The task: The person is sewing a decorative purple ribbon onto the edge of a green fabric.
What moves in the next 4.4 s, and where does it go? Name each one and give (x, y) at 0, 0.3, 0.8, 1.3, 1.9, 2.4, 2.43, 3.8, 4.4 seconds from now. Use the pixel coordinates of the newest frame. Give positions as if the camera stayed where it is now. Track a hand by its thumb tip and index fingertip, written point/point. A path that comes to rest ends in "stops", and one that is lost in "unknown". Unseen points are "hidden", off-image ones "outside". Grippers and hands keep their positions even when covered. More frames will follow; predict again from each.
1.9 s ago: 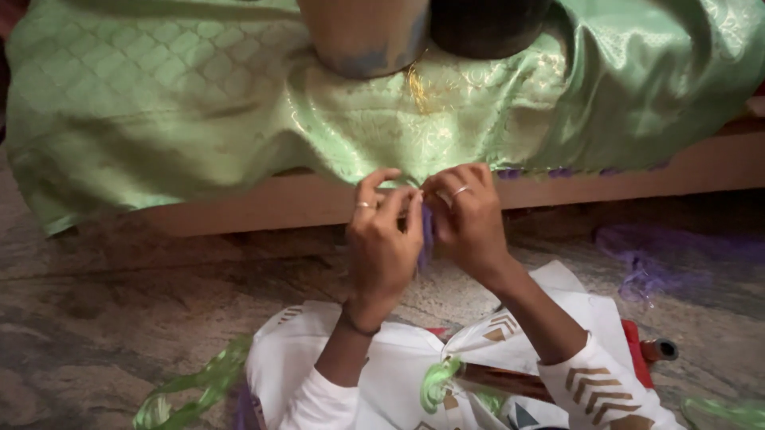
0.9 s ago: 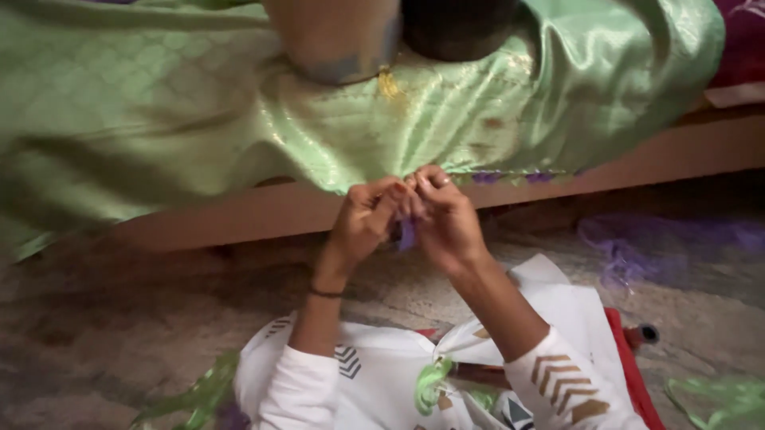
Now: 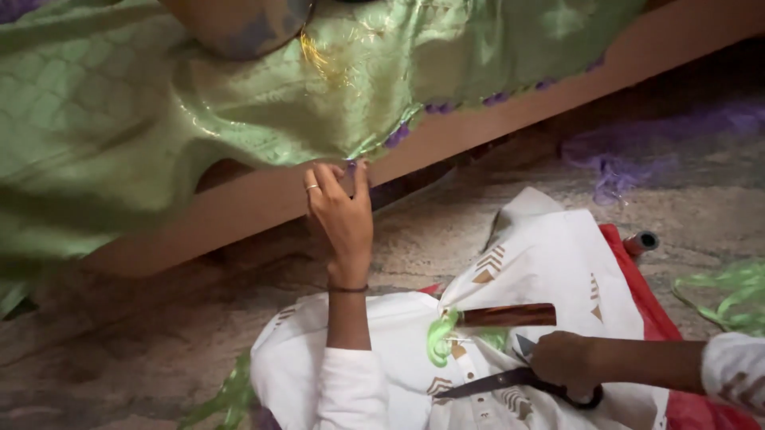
black-handled scissors: (524, 377) (525, 346) (487, 219) (466, 240) (456, 240) (465, 239) (466, 237) (475, 143) (466, 154)
purple thread bundle: (353, 173) (368, 199) (364, 176) (365, 202) (362, 198) (363, 185) (363, 184) (376, 210) (375, 217)
left hand: (361, 167)/(337, 175) (339, 179)/(342, 186) (360, 167)/(345, 159) (343, 181)/(349, 181) (349, 184)/(352, 186) (350, 171)/(347, 162) (351, 171)/(348, 160) (370, 176)/(383, 179) (371, 178)/(385, 176)
right hand: (580, 388)/(571, 380) (558, 362)/(550, 350) (511, 252)/(529, 256) (498, 262)/(510, 272) (488, 257)/(499, 271) (495, 255)/(512, 269) (498, 253)/(513, 268) (526, 169)/(503, 145) (508, 187)/(503, 160)

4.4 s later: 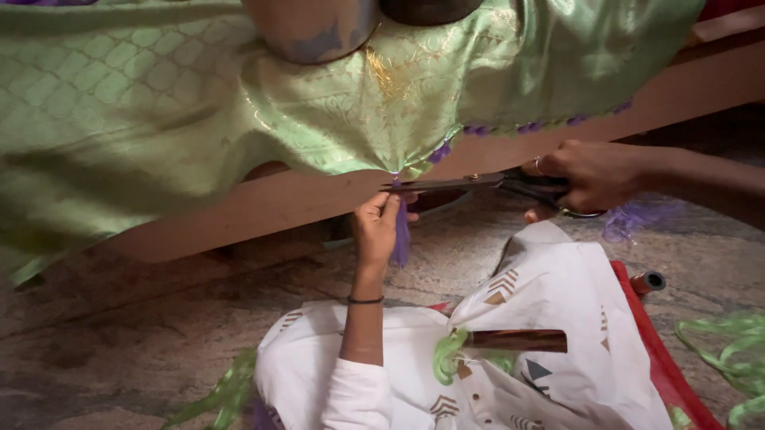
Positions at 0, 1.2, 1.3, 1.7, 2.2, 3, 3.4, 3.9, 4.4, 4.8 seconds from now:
black-handled scissors: (500, 180) (542, 408) stops
purple thread bundle: (402, 229) (416, 223) (415, 230) (418, 239) (512, 266) (525, 277) (525, 277) (525, 277) (525, 277) (534, 279)
green satin fabric: (347, 105) (347, 105) (347, 105) (347, 105) (347, 105) (347, 105) (355, 112) (350, 108) (341, 113) (367, 111)
left hand: (396, 193)/(410, 192) (397, 207)/(410, 206) (392, 209)/(405, 206) (409, 230)/(416, 226) (400, 223)/(409, 221) (373, 184)/(381, 175) (401, 188)/(402, 185) (396, 187)/(402, 177) (413, 186)/(411, 183) (388, 191)/(404, 176)
right hand: (531, 217)/(527, 191) (466, 314)/(457, 270) (433, 289)/(430, 247) (441, 273)/(439, 269) (543, 281)/(547, 275) (449, 189)/(435, 176) (429, 169)/(422, 172) (468, 157)/(450, 159) (553, 125)/(548, 127) (574, 284)/(570, 281)

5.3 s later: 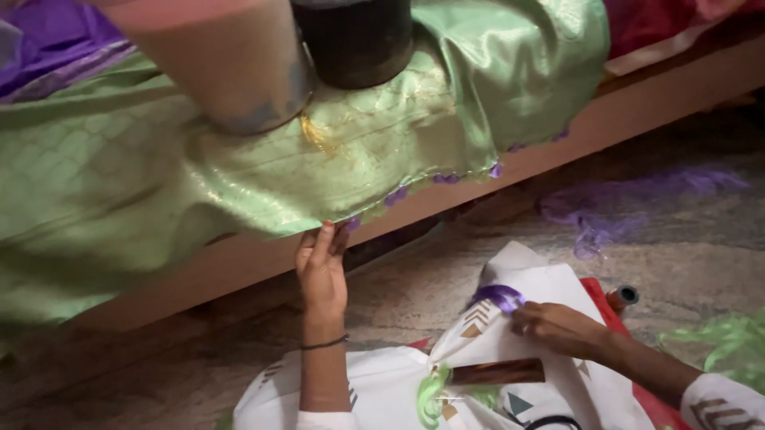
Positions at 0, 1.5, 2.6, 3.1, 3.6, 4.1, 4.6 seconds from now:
purple thread bundle: (497, 297) (348, 275) (337, 281) (337, 264) (297, 236) (284, 200) (345, 275)
green satin fabric: (293, 165) (279, 178) (278, 180) (277, 179) (276, 183) (272, 181) (277, 173)
left hand: (326, 229)/(328, 228) (331, 233)/(339, 239) (351, 231)/(355, 210) (346, 234)/(354, 222) (324, 242)/(347, 221) (336, 235)/(346, 224) (339, 241)/(329, 242)
right hand: (533, 330)/(522, 324) (352, 243)/(350, 239) (339, 208)/(332, 204) (336, 194)/(333, 193) (311, 88)/(314, 89) (305, 55)/(301, 60) (376, 324)/(378, 331)

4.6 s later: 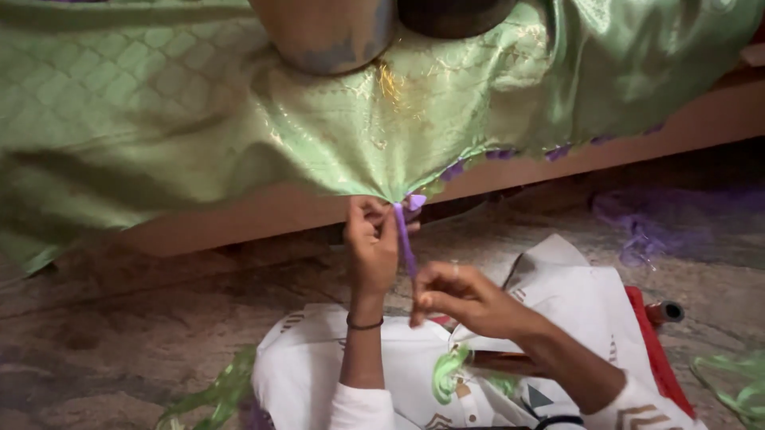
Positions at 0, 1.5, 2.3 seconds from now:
purple thread bundle: (405, 242) (399, 224) (403, 223)
left hand: (395, 205)/(384, 205) (387, 190)/(399, 193) (392, 191)/(403, 195)
right hand: (421, 299)/(419, 306) (513, 261)/(506, 252) (464, 238)/(441, 225)

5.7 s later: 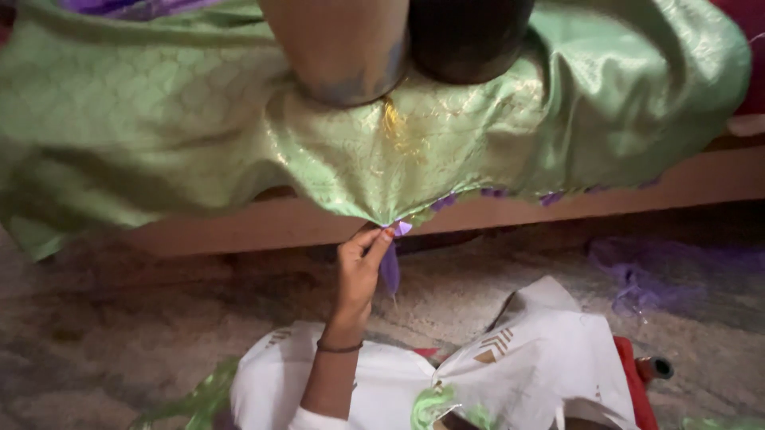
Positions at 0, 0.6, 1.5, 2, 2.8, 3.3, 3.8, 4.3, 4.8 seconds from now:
purple thread bundle: (390, 265) (390, 257) (398, 256) (393, 258) (395, 259) (395, 253) (392, 250) (397, 252) (399, 252)
green satin fabric: (365, 143) (368, 141) (377, 134) (376, 143) (379, 148) (381, 143) (378, 139) stops

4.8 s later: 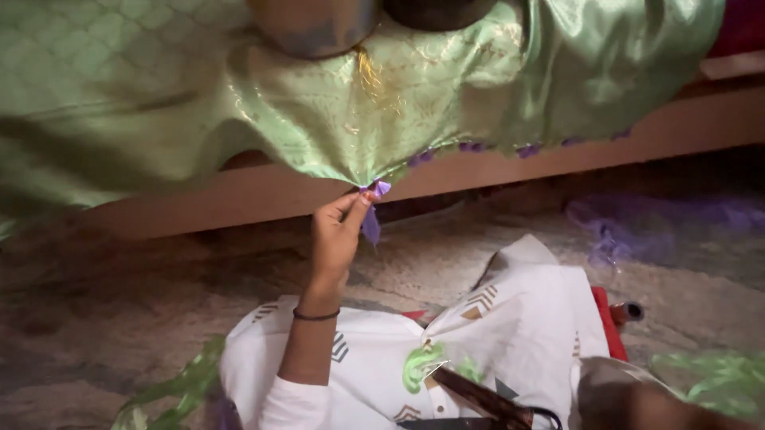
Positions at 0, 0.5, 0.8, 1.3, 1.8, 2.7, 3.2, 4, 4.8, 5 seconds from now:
purple thread bundle: (371, 222) (376, 221) (379, 225) (378, 221) (377, 217) (371, 203) (356, 226) (359, 214) (377, 218) (371, 215)
green satin fabric: (341, 103) (350, 104) (354, 105) (344, 107) (353, 109) stops
left hand: (367, 196)/(377, 196) (376, 196)/(386, 195) (373, 199)/(386, 196) (375, 207)/(379, 207) (374, 204)/(382, 205) (375, 209)/(377, 205) (367, 209)/(364, 204) (361, 203)/(362, 201) (376, 202)/(374, 206) (379, 211)/(368, 206)
right hand: (536, 310)/(527, 299) (388, 199)/(386, 194) (390, 194)/(383, 190) (337, 182)/(342, 177) (382, 205)/(377, 199) (383, 207)/(374, 195) (372, 204)/(356, 193) (380, 213)/(368, 196) (389, 195)/(383, 195) (386, 193)/(382, 195)

